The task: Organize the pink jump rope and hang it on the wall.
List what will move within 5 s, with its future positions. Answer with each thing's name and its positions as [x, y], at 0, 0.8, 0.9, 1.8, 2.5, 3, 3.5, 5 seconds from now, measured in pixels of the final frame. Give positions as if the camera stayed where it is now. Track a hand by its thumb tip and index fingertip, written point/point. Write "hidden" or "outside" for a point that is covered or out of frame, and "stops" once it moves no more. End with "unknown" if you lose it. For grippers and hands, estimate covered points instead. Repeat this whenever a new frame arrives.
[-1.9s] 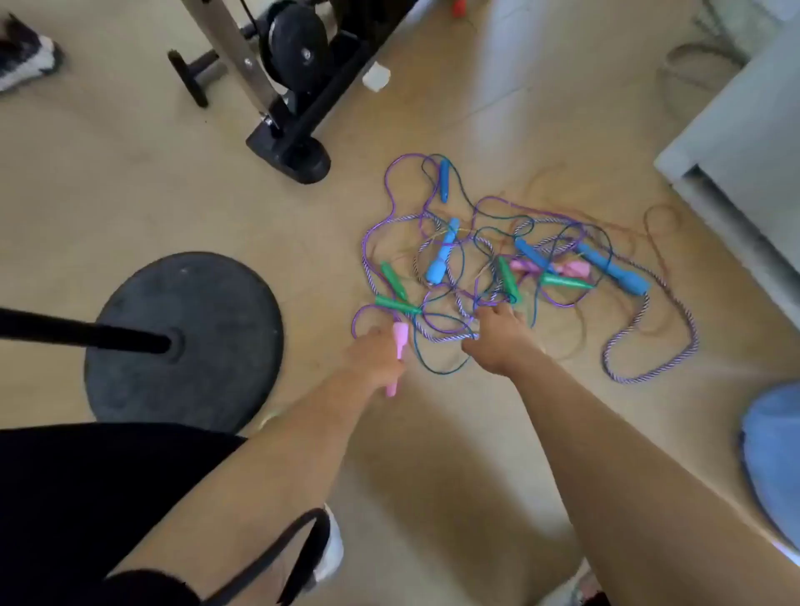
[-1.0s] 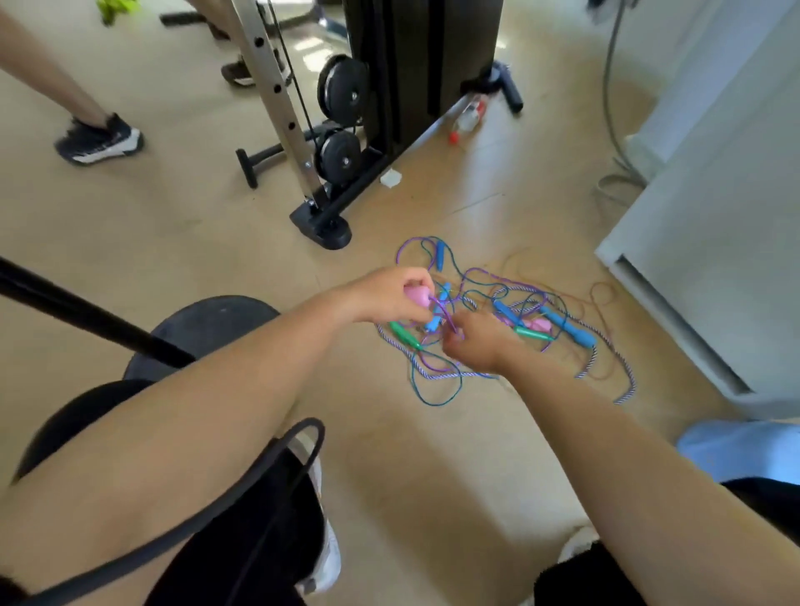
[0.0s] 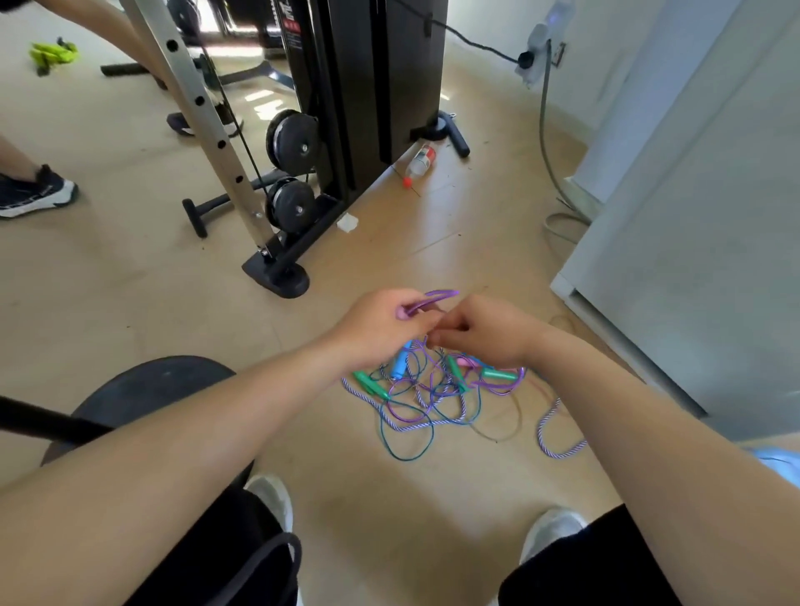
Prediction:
pink-handled jump rope with purple cord: [425, 304] [407, 338] [400, 359] [421, 338] [412, 340] [415, 294] [402, 341] [405, 264]
left hand: [438, 314]/[440, 320] [338, 308]/[315, 305] [373, 324]/[352, 301] [415, 320]/[416, 299] [385, 310]/[385, 297] [362, 265]/[352, 292] [430, 289]/[440, 305] [346, 220]/[346, 250]
right hand: [429, 337]/[445, 353] [508, 320]/[531, 335] [475, 321]/[500, 333] [442, 325]/[451, 342] [460, 321]/[470, 341] [479, 305]/[491, 336] [431, 284]/[444, 305] [491, 330]/[503, 346]

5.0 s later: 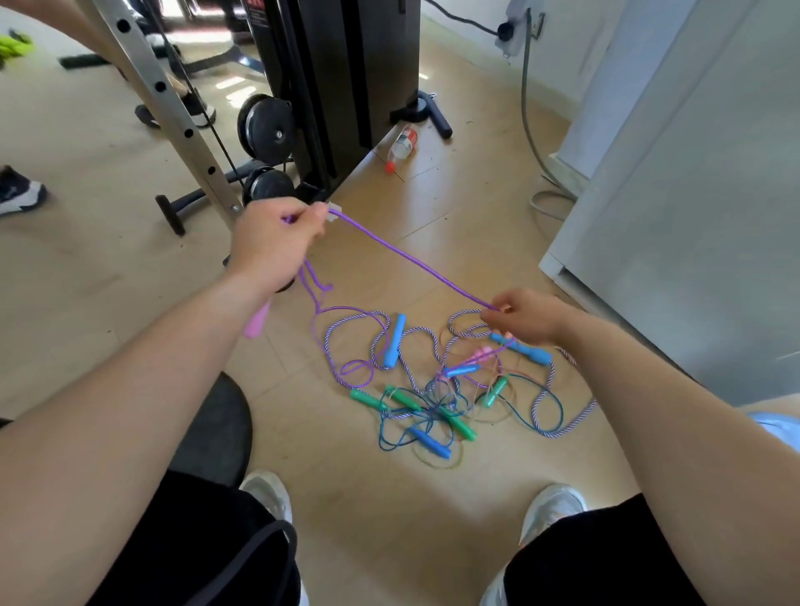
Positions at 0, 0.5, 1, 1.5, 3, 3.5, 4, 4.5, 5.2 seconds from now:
pink-handled jump rope with purple cord: [388, 250] [378, 331] [393, 311] [394, 263] [495, 349] [395, 353] [362, 369] [341, 360] [390, 384]
left hand: [322, 206]/[324, 239] [415, 279]/[402, 305] [389, 267]/[392, 255] [322, 229]/[325, 251] [362, 298]/[342, 292] [418, 297]/[422, 317] [419, 344]/[411, 325] [380, 363]/[383, 345] [415, 344]/[431, 373]
right hand: [480, 313]/[492, 328] [418, 256]/[436, 289] [436, 270]/[440, 285] [477, 290]/[491, 316] [444, 300]/[467, 326] [421, 308]/[422, 313] [399, 312]/[426, 290] [405, 298]/[417, 324] [408, 324]/[424, 300]

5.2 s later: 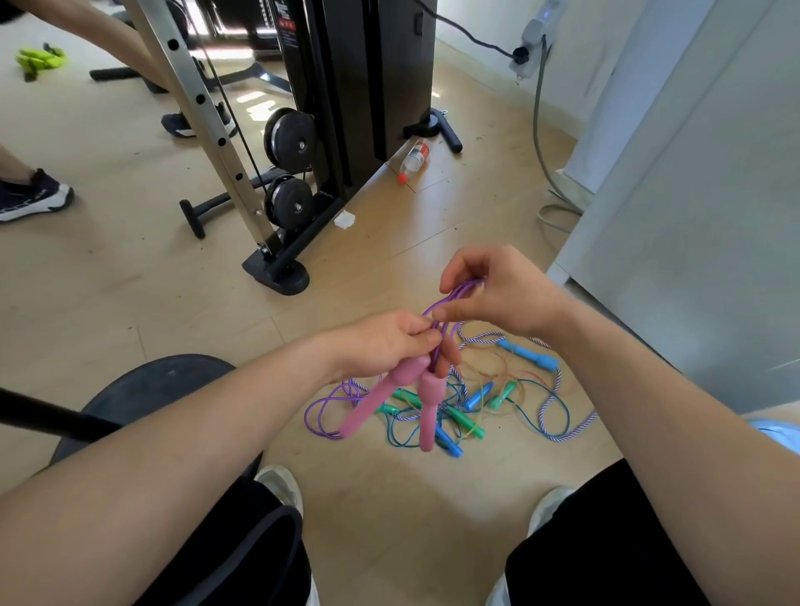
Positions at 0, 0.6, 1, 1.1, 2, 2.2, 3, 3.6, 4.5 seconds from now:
pink-handled jump rope with purple cord: [412, 371] [398, 327] [401, 320] [396, 317] [384, 297] [383, 306] [419, 302] [428, 295] [424, 348]
left hand: [436, 335]/[451, 363] [404, 274]/[423, 281] [402, 277]/[413, 259] [398, 270]/[404, 258] [394, 252]/[392, 232] [389, 253]/[389, 240] [427, 251]/[420, 240] [431, 255]/[443, 263] [435, 301]/[443, 297]
right hand: [431, 315]/[446, 294] [428, 285]/[448, 321] [426, 315]/[413, 329] [420, 312]/[397, 314] [421, 321]/[417, 336] [384, 365]/[390, 360] [401, 316]/[463, 295] [420, 341]/[421, 315] [436, 330]/[446, 342]

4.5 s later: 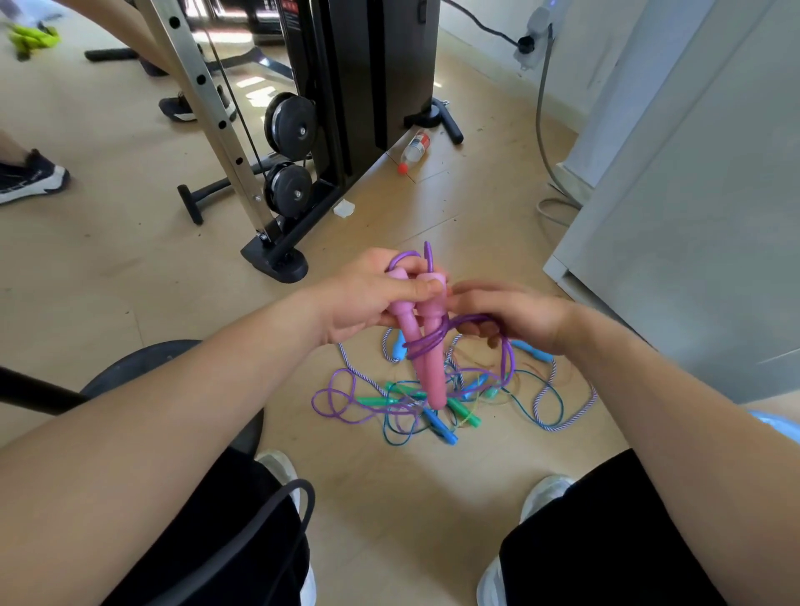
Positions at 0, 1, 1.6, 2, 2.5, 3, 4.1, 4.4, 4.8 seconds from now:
pink-handled jump rope with purple cord: [425, 331] [413, 349] [419, 347] [423, 339] [417, 334] [417, 340] [414, 334] [411, 324] [410, 320]
left hand: [437, 285]/[445, 282] [438, 324]/[444, 320] [448, 328]/[441, 321] [440, 310]/[435, 314] [438, 296]/[428, 291] [435, 306]/[439, 284] [431, 301]/[425, 287] [423, 290]/[421, 277] [420, 295]/[419, 277]
right hand: [438, 313]/[447, 327] [440, 328]/[435, 325] [458, 313]/[452, 305] [466, 305]/[466, 286] [448, 300]/[431, 292] [438, 318]/[438, 310] [445, 324]/[455, 320] [445, 304]/[442, 301] [437, 292]/[434, 290]

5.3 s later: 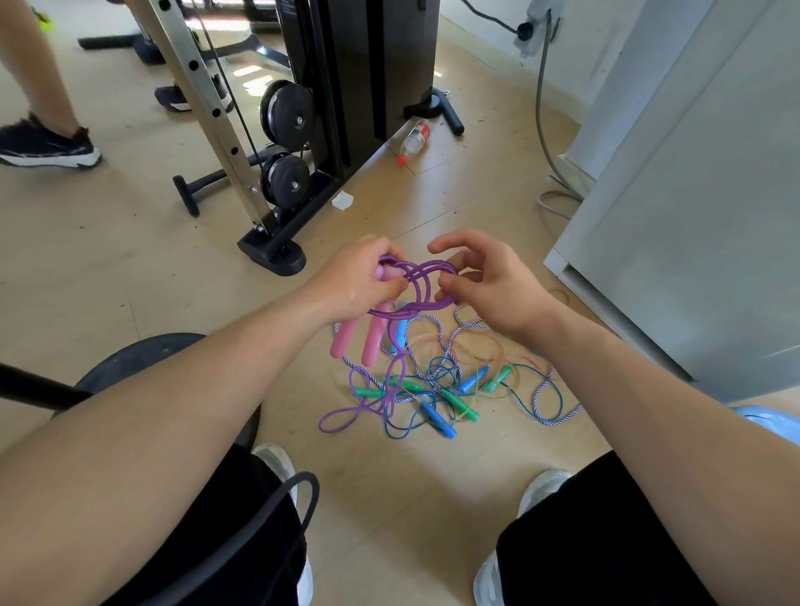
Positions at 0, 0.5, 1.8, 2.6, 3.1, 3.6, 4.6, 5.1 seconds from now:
pink-handled jump rope with purple cord: [398, 300] [383, 291] [395, 290] [378, 296] [381, 294] [394, 303] [388, 297] [407, 301]
left hand: [402, 279]/[401, 263] [377, 276]/[378, 261] [386, 269]/[385, 261] [371, 281]/[364, 267] [374, 274]/[367, 263] [401, 280]/[394, 272] [377, 276]/[371, 267] [400, 280]/[393, 268]
right hand: [443, 280]/[432, 253] [449, 317]/[461, 303] [463, 282]/[497, 256] [458, 299]/[462, 316] [429, 265]/[468, 293] [394, 317]/[405, 318] [453, 336]/[453, 318] [426, 303]/[432, 300]

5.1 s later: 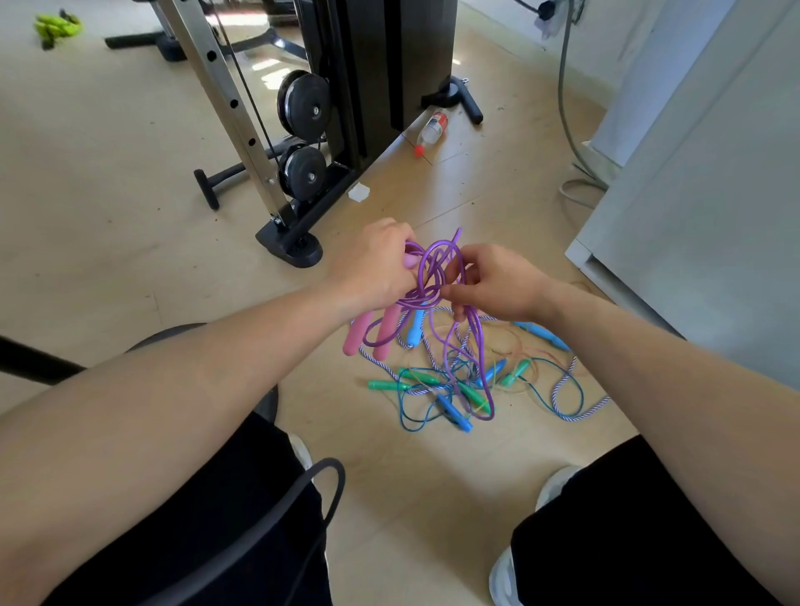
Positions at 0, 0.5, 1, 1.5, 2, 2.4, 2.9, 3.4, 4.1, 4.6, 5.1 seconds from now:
pink-handled jump rope with purple cord: [422, 290] [394, 274] [413, 285] [425, 284] [424, 289] [429, 283] [433, 272] [441, 245] [444, 260] [465, 256] [481, 242]
left hand: [416, 268]/[409, 256] [378, 246]/[373, 242] [428, 256]/[426, 248] [435, 242]/[431, 240] [445, 248]/[439, 244] [451, 237]/[446, 232] [428, 210]/[437, 209] [404, 256]/[412, 268] [427, 271]/[431, 298] [427, 269]/[423, 277] [427, 265]/[418, 252]
right hand: [443, 291]/[448, 289] [499, 307]/[493, 314] [414, 273]/[442, 291] [441, 281]/[452, 288] [438, 300]/[449, 303] [423, 282]/[448, 292] [430, 274]/[458, 288] [439, 243]/[466, 265] [438, 265]/[461, 273] [454, 214]/[460, 260] [480, 221]/[482, 241]

